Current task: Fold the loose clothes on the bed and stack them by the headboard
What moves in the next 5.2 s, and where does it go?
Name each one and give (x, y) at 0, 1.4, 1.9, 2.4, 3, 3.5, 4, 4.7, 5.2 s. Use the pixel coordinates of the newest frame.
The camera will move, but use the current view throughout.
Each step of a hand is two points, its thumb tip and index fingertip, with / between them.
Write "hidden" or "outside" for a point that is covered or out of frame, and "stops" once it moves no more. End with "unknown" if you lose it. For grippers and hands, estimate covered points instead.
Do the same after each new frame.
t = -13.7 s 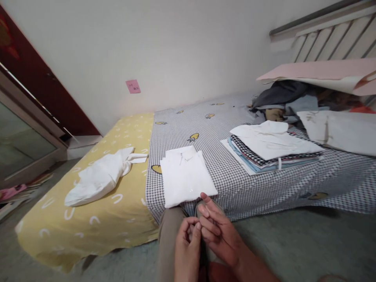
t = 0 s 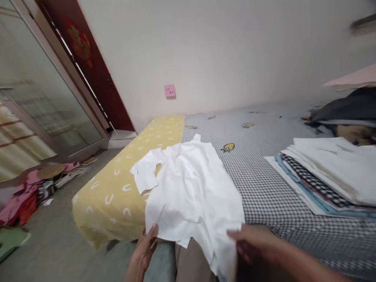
white long-sleeved shirt: (191, 196) (199, 193) (201, 182) (208, 179) (204, 181) (208, 183) (212, 173) (213, 177) (214, 178)

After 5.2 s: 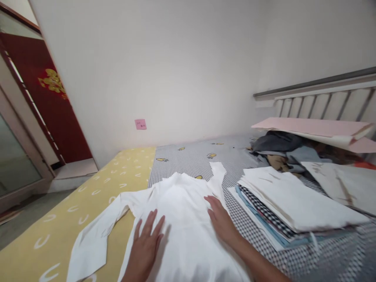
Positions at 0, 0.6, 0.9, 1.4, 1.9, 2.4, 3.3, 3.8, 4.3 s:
white long-sleeved shirt: (184, 227) (184, 227) (184, 227) (184, 227) (184, 227) (189, 249) (193, 248) (186, 237) (185, 231)
left hand: (155, 235)/(162, 220) (161, 236)/(166, 221) (155, 211)/(159, 210) (152, 192)/(153, 192) (151, 213)/(154, 205) outside outside outside/(95, 266) (113, 162)/(114, 166)
right hand: (208, 209)/(203, 199) (211, 192)/(209, 189) (211, 197)/(207, 196) (211, 191)/(208, 189) (210, 189)/(209, 184) outside unknown

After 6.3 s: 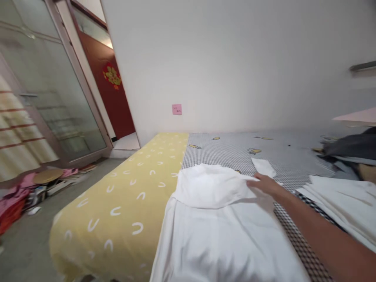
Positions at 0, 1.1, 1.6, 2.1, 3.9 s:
white long-sleeved shirt: (220, 223) (247, 257) (247, 254) (245, 252) (229, 224)
right hand: (249, 180)/(251, 180) outside outside outside (309, 220)/(300, 213)

